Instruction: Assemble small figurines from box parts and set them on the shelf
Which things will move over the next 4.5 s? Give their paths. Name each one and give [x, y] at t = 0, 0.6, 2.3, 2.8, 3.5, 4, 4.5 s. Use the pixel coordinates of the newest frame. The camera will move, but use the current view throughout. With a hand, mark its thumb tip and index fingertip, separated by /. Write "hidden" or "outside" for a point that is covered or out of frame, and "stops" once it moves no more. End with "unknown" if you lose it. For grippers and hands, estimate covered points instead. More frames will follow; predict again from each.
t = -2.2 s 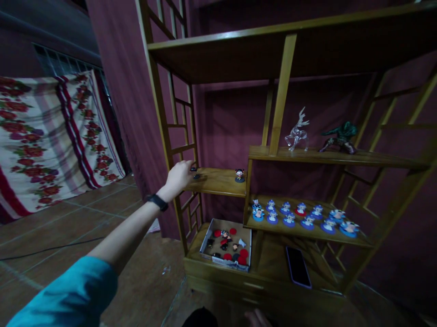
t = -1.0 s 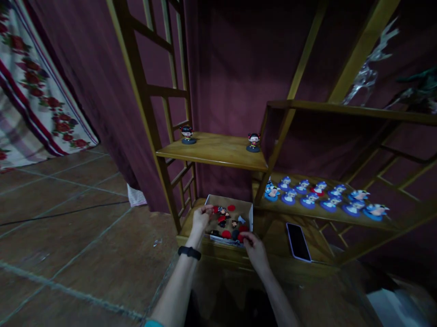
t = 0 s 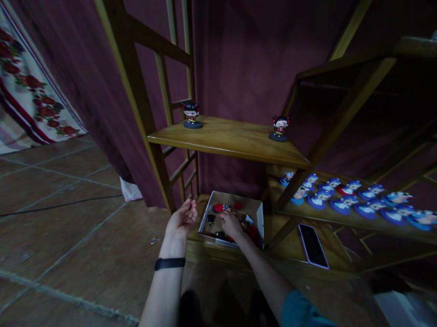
black-haired doll figurine: hidden [232, 216] [250, 221] [256, 214] stops
left hand: [191, 206]/[190, 201] [190, 205]/[189, 200] [210, 205]/[209, 201] [238, 225]/[239, 222] [246, 237]/[248, 231] [247, 237]/[250, 233] [242, 218]/[240, 216]
right hand: [223, 221]/[216, 218] [237, 214]/[232, 211] [255, 221]/[256, 219] [257, 213]/[261, 210] stops

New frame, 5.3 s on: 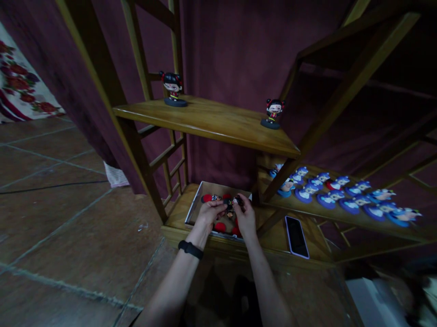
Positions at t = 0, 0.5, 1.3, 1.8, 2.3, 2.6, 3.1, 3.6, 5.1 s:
black-haired doll figurine: [236, 201] [237, 203] [234, 205] [234, 204] [234, 206] [234, 206] [228, 202] [228, 203] [223, 197]
right hand: [236, 204]/[238, 195] [234, 206]/[236, 199] [232, 210]/[231, 200] [231, 207]/[234, 200] [232, 210]/[231, 203] [231, 211]/[230, 203] [231, 208]/[229, 203] [228, 210]/[229, 207] [232, 209]/[231, 199]

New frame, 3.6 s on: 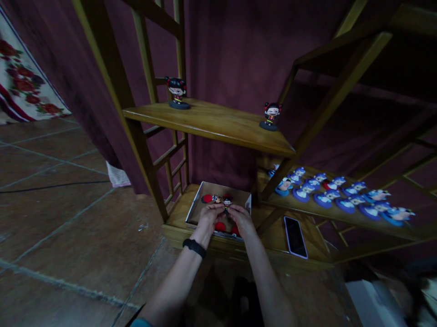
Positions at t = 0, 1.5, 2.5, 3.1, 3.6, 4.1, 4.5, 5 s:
black-haired doll figurine: [227, 203] [223, 196] [227, 197] [225, 196] [223, 195] [222, 195] [220, 195] [219, 200]
dark round figurine base: [226, 211] [225, 206] [224, 205] [224, 205] [223, 205] [222, 204] [220, 204] [218, 209]

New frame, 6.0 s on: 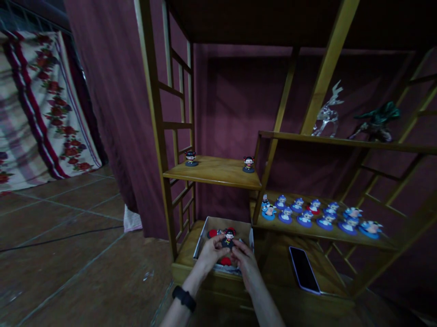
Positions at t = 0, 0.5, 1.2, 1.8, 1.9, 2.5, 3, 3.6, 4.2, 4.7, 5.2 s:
black-haired doll figurine: [229, 236] [228, 236] [225, 236] [224, 237] [224, 237] [228, 242] [234, 242] [240, 244] [233, 243] [230, 240] [229, 243]

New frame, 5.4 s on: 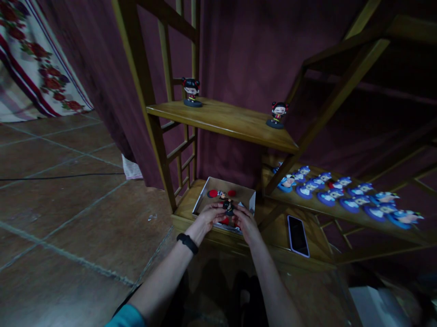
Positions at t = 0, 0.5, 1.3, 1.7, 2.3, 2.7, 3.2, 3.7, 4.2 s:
left hand: [228, 211]/[227, 207] [228, 212]/[227, 210] [230, 209]/[228, 207] [231, 211]/[229, 209] [233, 213]/[226, 210] [231, 211]/[230, 209] [230, 209]/[227, 209] [236, 218]/[234, 208] [233, 219]/[234, 208]

